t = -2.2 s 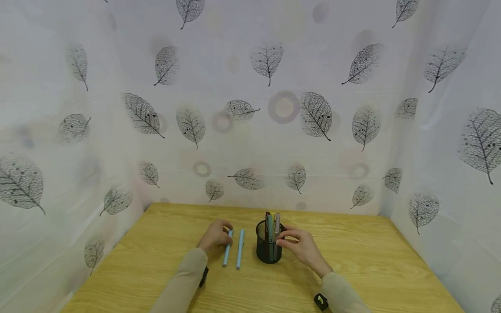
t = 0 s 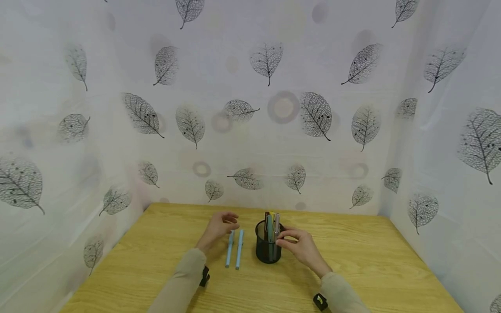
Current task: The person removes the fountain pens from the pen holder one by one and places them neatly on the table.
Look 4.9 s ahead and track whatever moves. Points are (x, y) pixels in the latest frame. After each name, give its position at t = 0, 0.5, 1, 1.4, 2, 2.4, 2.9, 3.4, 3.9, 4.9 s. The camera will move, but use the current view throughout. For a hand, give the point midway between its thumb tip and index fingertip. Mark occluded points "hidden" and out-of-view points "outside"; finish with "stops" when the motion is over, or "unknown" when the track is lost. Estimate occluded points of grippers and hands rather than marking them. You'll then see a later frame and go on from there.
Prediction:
left hand: (238, 222) (247, 220) (259, 219) (262, 218) (268, 219) (270, 219) (271, 221) (270, 223) (269, 222) (268, 215)

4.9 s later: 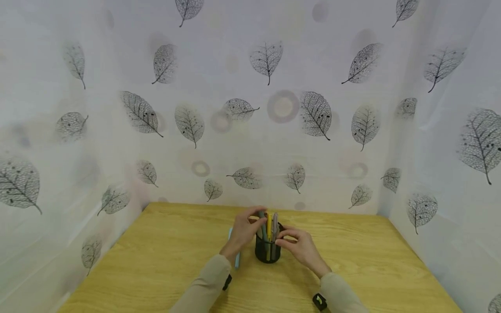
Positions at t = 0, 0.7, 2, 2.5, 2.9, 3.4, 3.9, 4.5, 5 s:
gray-green fountain pen: (265, 231) (256, 221) (240, 222) (234, 230) (225, 233) (222, 238) (220, 241) (216, 246) (219, 246)
left hand: (267, 214) (255, 203) (237, 203) (235, 212) (228, 215) (225, 221) (223, 225) (221, 232) (221, 234)

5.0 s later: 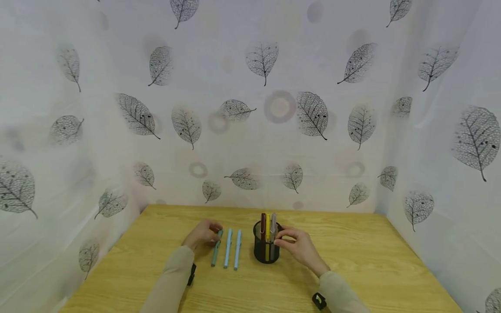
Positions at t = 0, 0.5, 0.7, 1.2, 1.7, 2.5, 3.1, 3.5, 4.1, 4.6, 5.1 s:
left hand: (220, 236) (219, 235) (219, 233) (223, 226) (234, 218) (256, 220) (263, 216) (265, 217) (264, 218) stops

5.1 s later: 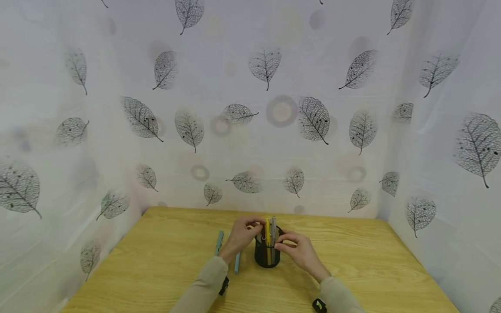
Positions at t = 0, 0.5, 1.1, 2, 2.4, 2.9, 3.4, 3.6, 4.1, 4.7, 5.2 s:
dark red fountain pen: (264, 238) (265, 240) (265, 240) (263, 236) (255, 224) (244, 220) (237, 227) (234, 230) (225, 236) (214, 238) (208, 238)
left hand: (264, 225) (266, 225) (266, 227) (260, 217) (254, 208) (239, 203) (233, 208) (231, 211) (224, 219) (216, 221) (212, 221)

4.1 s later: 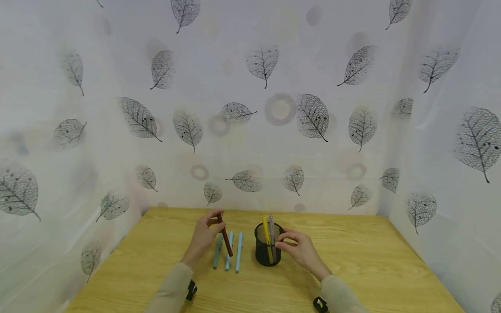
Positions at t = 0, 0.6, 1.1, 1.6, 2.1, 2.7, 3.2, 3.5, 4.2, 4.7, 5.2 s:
dark red fountain pen: (225, 236) (214, 238) (209, 238) (208, 241) (209, 243) (208, 246) stops
left hand: (224, 218) (215, 220) (212, 221) (212, 224) (212, 228) (211, 231) stops

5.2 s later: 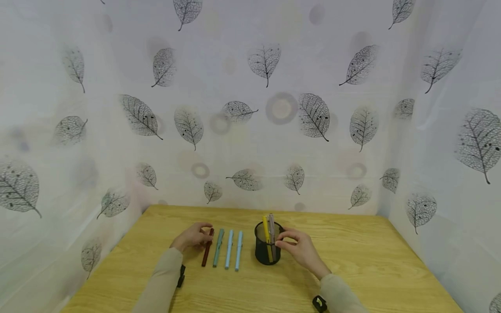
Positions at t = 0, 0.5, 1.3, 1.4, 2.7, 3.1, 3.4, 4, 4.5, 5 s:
left hand: (211, 233) (211, 224) (222, 214) (223, 214) (255, 220) (262, 220) (264, 220) stops

